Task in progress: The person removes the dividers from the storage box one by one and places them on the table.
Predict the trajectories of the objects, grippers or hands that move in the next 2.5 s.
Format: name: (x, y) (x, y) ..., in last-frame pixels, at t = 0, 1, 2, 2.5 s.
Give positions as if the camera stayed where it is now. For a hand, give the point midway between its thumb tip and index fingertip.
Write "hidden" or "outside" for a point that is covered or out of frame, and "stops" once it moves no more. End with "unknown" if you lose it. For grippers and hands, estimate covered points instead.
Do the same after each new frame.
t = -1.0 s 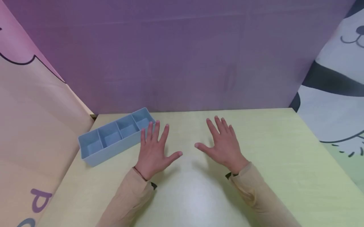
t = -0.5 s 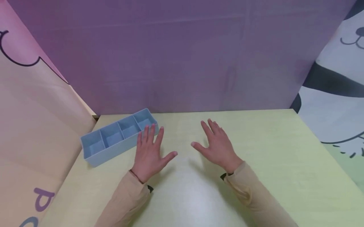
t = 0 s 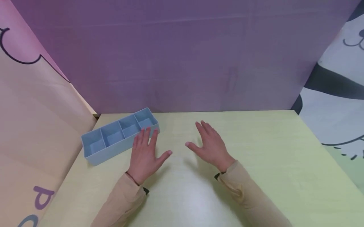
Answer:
left hand: (164, 141) (139, 143) (105, 144) (97, 147)
right hand: (193, 133) (176, 130) (162, 126) (160, 123)

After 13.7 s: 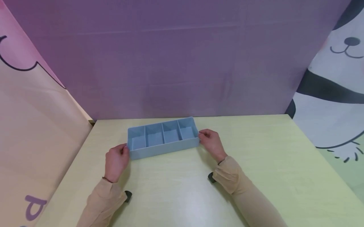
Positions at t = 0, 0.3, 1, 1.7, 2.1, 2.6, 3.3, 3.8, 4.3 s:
blue plastic storage box: (163, 138) (166, 138) (169, 137) (171, 137) (174, 137) (177, 137) (181, 137) (183, 137) (185, 137)
left hand: (128, 146) (130, 145) (133, 145) (135, 144) (138, 143) (141, 143) (145, 142) (148, 142) (150, 142)
right hand: (200, 134) (201, 134) (205, 134) (207, 135) (211, 135) (213, 135) (217, 135) (220, 136) (222, 137)

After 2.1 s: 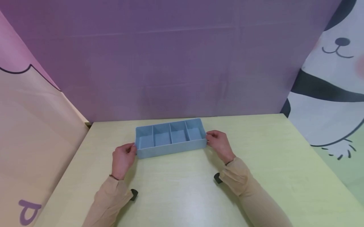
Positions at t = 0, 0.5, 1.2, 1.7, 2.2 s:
blue plastic storage box: (171, 138) (174, 138) (178, 138) (180, 138) (182, 138)
left hand: (135, 145) (138, 144) (142, 143) (145, 143) (147, 143)
right hand: (208, 135) (210, 135) (214, 136) (217, 136) (219, 137)

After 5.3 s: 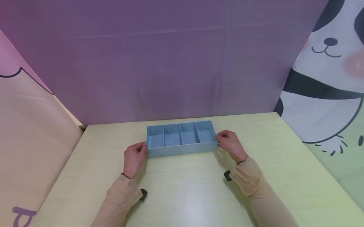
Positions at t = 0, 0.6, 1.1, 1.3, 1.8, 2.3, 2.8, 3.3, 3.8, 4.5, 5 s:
right hand: (218, 136) (215, 132) (216, 131) (215, 130) (211, 132) (208, 132) (207, 131) (206, 131) (203, 131) (201, 132) (199, 133)

